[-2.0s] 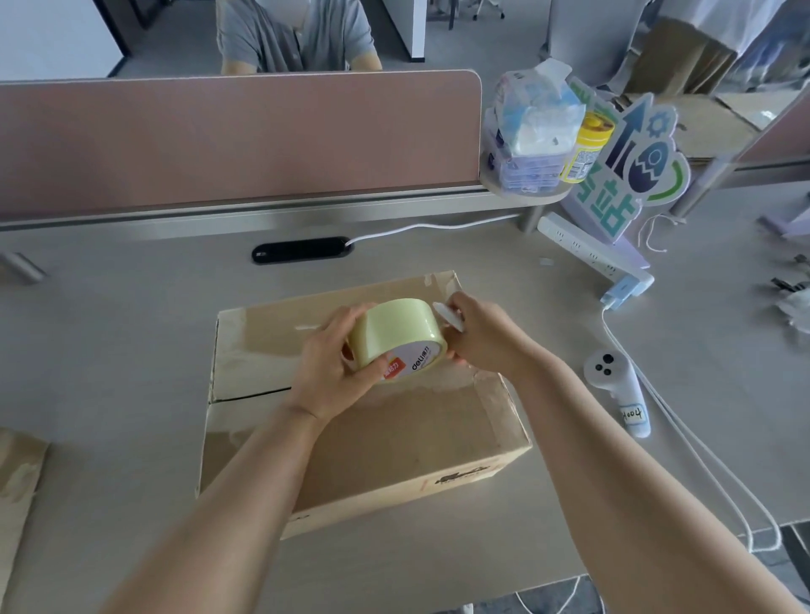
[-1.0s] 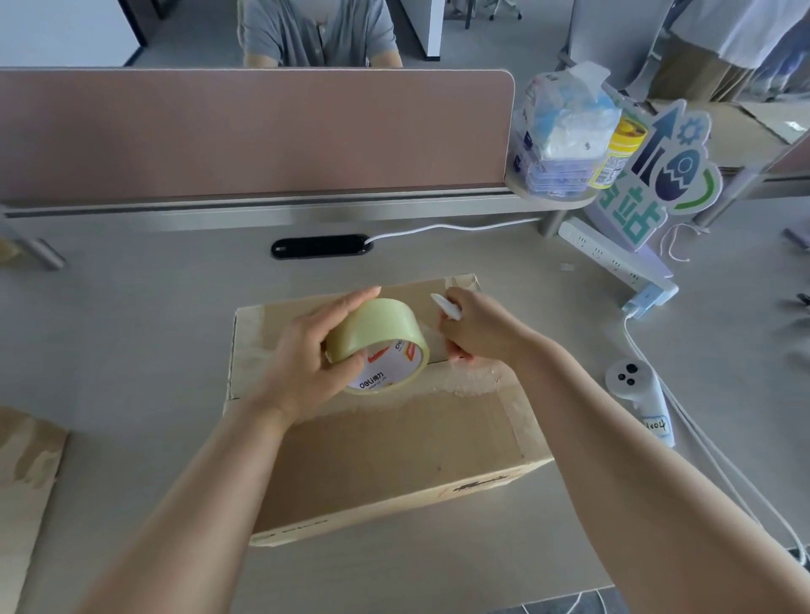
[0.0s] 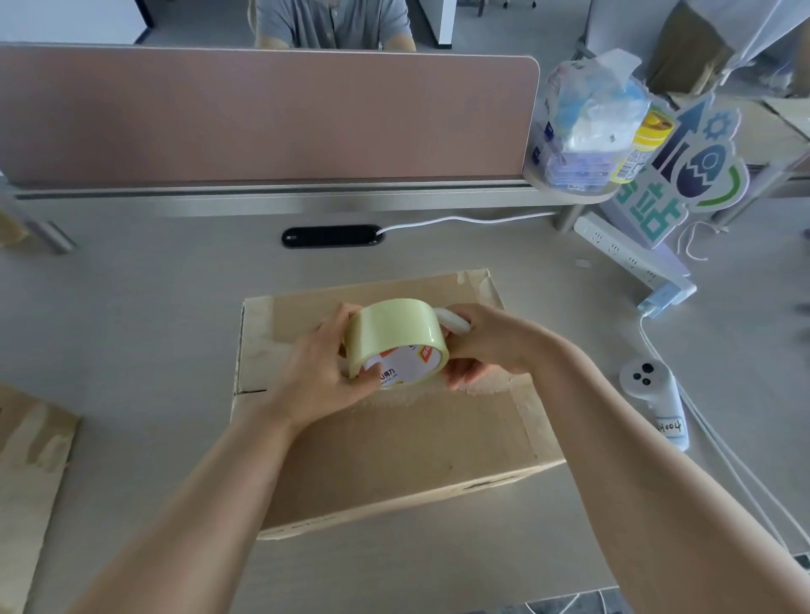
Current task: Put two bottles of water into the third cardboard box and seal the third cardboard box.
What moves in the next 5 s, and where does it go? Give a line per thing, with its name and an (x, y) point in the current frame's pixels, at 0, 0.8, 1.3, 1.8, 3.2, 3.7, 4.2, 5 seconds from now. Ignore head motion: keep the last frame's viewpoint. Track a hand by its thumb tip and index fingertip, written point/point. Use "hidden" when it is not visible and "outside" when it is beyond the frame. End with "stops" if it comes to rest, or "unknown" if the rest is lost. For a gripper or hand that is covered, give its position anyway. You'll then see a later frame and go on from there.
roll of clear yellowish packing tape: (396, 343) (342, 352) (326, 356) (297, 363) (291, 362) (243, 379) (243, 375) (209, 381)
small white oval box cutter: (452, 320) (426, 322) (389, 320) (381, 320) (347, 325) (347, 325) (308, 335) (325, 325)
left hand: (381, 369)/(373, 327) (325, 369)/(326, 328) (316, 389)/(307, 337) (277, 390)/(268, 349) (289, 386)/(264, 346) (211, 407)/(220, 364) (244, 396)/(212, 355) (196, 329)/(166, 371)
right hand: (437, 352)/(435, 338) (421, 373)/(431, 345) (392, 357)/(384, 348) (380, 342)/(379, 348) (341, 380)/(314, 363) (336, 357)/(341, 349) (304, 391)/(285, 369) (316, 365)/(317, 352)

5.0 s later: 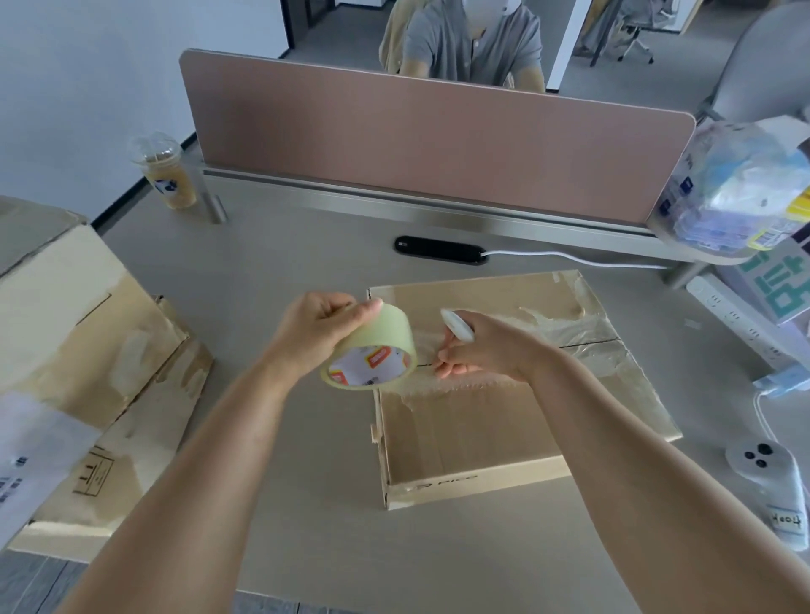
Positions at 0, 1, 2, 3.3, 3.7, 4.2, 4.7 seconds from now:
roll of clear yellowish packing tape: (371, 348) (347, 396) (348, 401) (321, 473) (331, 473) (301, 497) (290, 507)
small white oval box cutter: (457, 325) (401, 324) (404, 309) (412, 356) (411, 358) (410, 362) (336, 464)
left hand: (377, 301)/(335, 332) (343, 359)/(340, 381) (348, 367)/(341, 389) (376, 429)/(361, 451) (378, 446)/(385, 418) (357, 447)/(353, 457) (355, 446)/(347, 458)
right hand: (441, 359)/(446, 348) (391, 348)/(398, 342) (391, 300)/(398, 318) (424, 359)/(413, 342) (424, 358)/(415, 344) (418, 356)/(417, 341) (356, 449)/(377, 456)

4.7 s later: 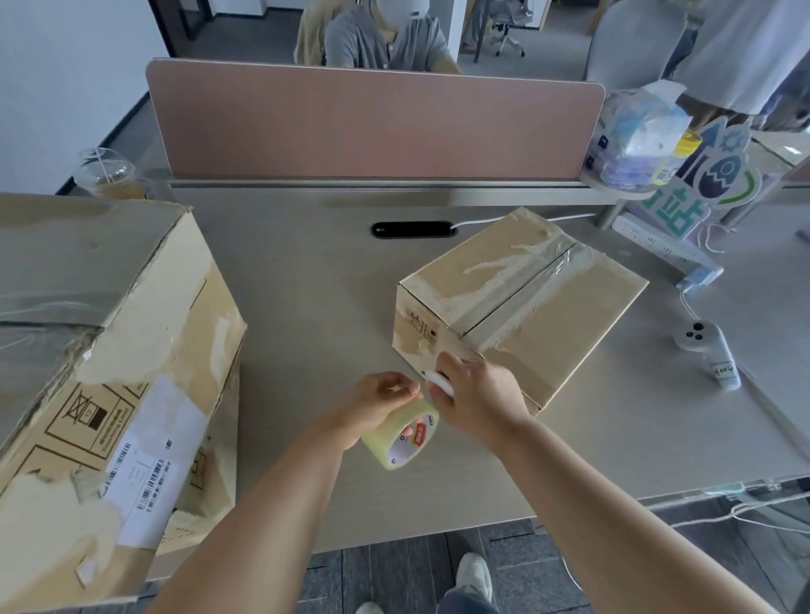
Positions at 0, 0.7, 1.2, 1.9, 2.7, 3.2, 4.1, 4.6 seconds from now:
roll of clear yellowish packing tape: (402, 433) (372, 437) (358, 403) (374, 335) (313, 290) stops
small white oval box cutter: (438, 382) (417, 363) (367, 353) (396, 306) (345, 283) stops
left hand: (423, 386)/(419, 398) (388, 395)/(381, 409) (366, 359)/(366, 377) (385, 290)/(373, 271) (330, 309)/(339, 291) (400, 323)/(407, 327) (413, 327)/(393, 322) (423, 294)/(410, 295)
right hand: (435, 380)/(450, 384) (414, 357)/(423, 353) (366, 342)/(356, 349) (423, 260)/(409, 251) (431, 257)/(429, 242) (431, 256)/(430, 241) (432, 258)/(429, 241) (422, 287)/(435, 244)

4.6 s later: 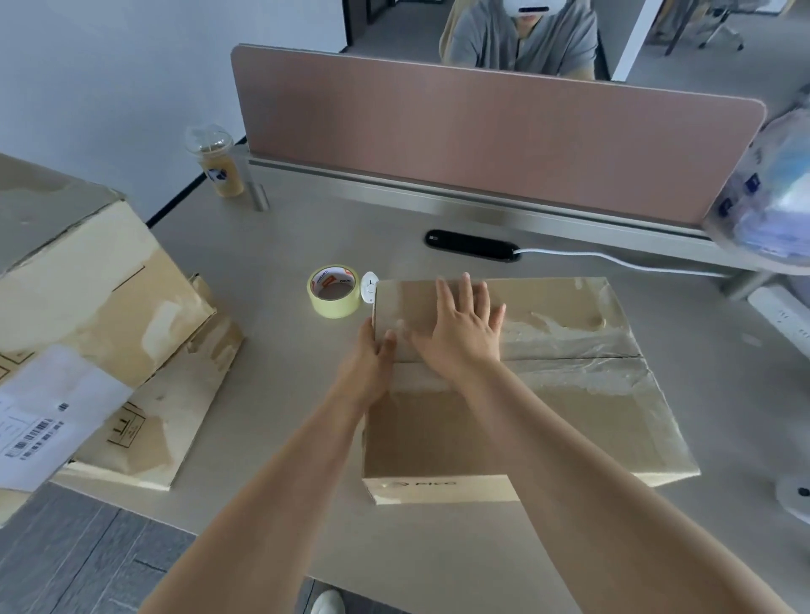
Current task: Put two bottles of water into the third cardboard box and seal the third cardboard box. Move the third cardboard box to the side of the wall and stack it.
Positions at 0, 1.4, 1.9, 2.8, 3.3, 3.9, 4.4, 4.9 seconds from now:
PICO cardboard box with taped seam: (516, 384) (488, 407) (461, 454) outside outside outside outside outside
left hand: (400, 327)/(398, 322) (369, 327)/(358, 340) (314, 379)/(314, 387) outside outside unknown
right hand: (401, 319)/(443, 273) (643, 385)/(628, 406) (617, 438)/(600, 461) (389, 593)/(392, 570) outside outside outside outside

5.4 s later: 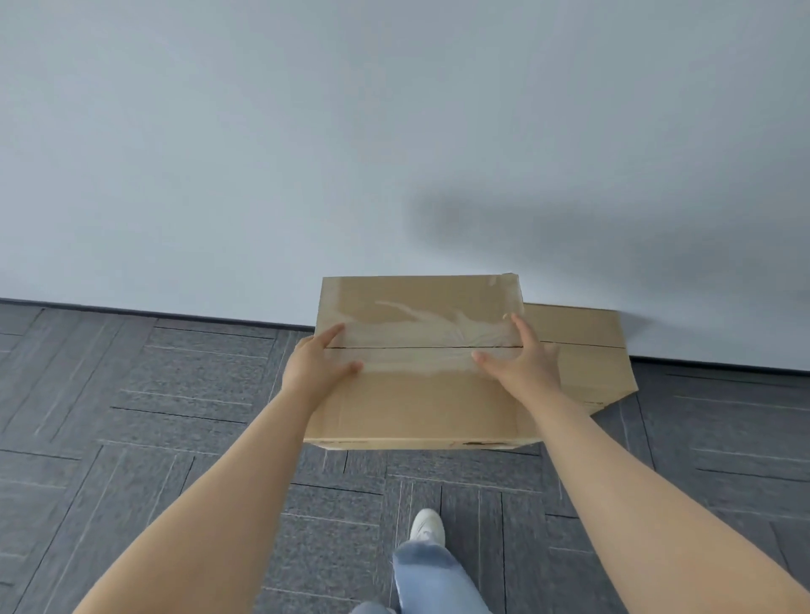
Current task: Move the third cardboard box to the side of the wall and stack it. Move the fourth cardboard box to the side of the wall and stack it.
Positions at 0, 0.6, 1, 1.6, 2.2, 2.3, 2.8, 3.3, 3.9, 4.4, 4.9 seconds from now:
PICO cardboard box with taped seam: (421, 361) (420, 344) (420, 355) (421, 358) stops
left hand: (361, 358)/(340, 318) (388, 344)/(375, 319) (395, 352)/(386, 332) (398, 360)/(389, 338) (416, 280)/(413, 265) (428, 253)/(426, 239) (628, 130)/(632, 99) unknown
right hand: (473, 348)/(510, 309) (446, 345)/(463, 328) (442, 357)/(456, 344) (437, 365)/(455, 347) (463, 296)/(474, 277) (477, 272)/(490, 251) (693, 183)/(746, 143) unknown

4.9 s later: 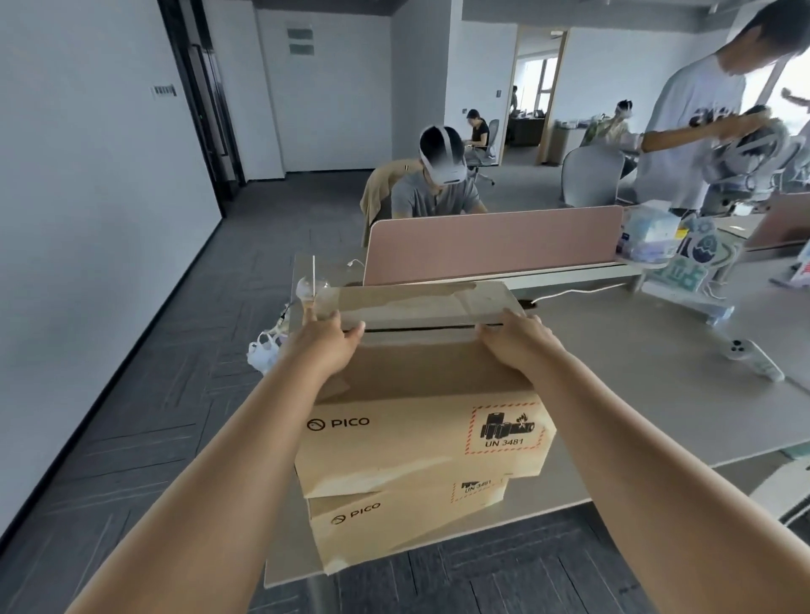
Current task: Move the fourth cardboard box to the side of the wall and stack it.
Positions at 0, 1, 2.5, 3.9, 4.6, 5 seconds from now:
left hand: (362, 320)/(335, 308) (347, 329)/(315, 366) unknown

